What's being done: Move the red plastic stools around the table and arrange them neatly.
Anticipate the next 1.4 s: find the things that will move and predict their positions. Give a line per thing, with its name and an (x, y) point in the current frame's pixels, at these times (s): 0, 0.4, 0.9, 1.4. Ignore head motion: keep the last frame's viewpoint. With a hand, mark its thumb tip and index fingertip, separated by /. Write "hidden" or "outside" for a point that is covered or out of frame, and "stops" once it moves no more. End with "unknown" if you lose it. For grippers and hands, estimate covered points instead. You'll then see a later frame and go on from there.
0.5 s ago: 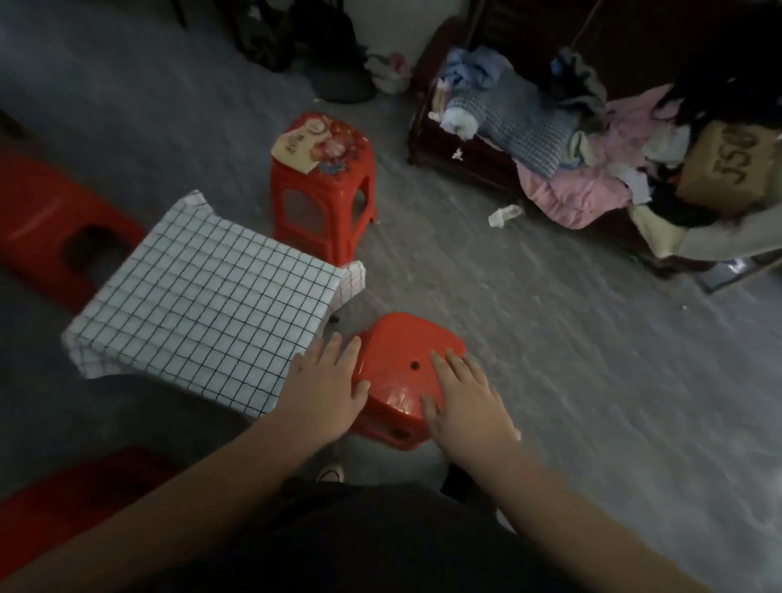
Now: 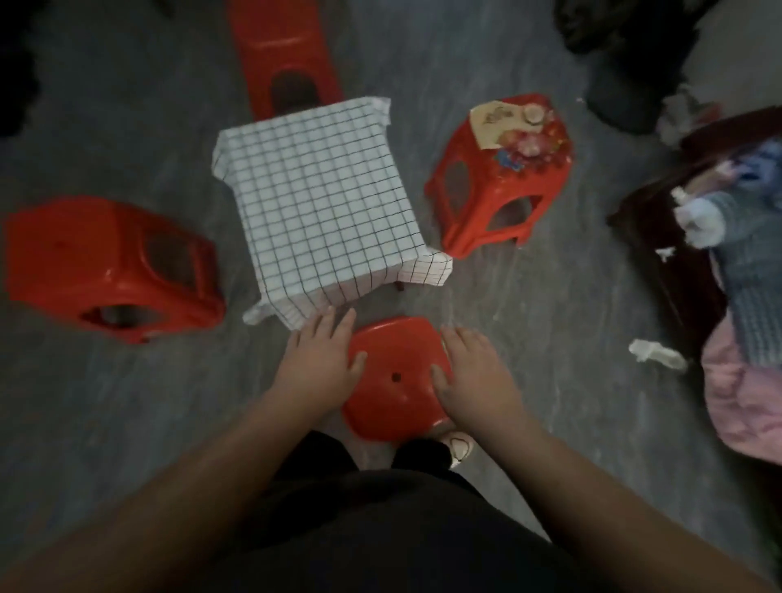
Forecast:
left hand: (364, 348)/(348, 304) (382, 399)/(356, 362) (383, 411)/(348, 379) (383, 425)/(354, 388)
right hand: (432, 363)/(446, 322) (445, 385)/(448, 343) (424, 399)/(433, 352) (426, 409)/(434, 363)

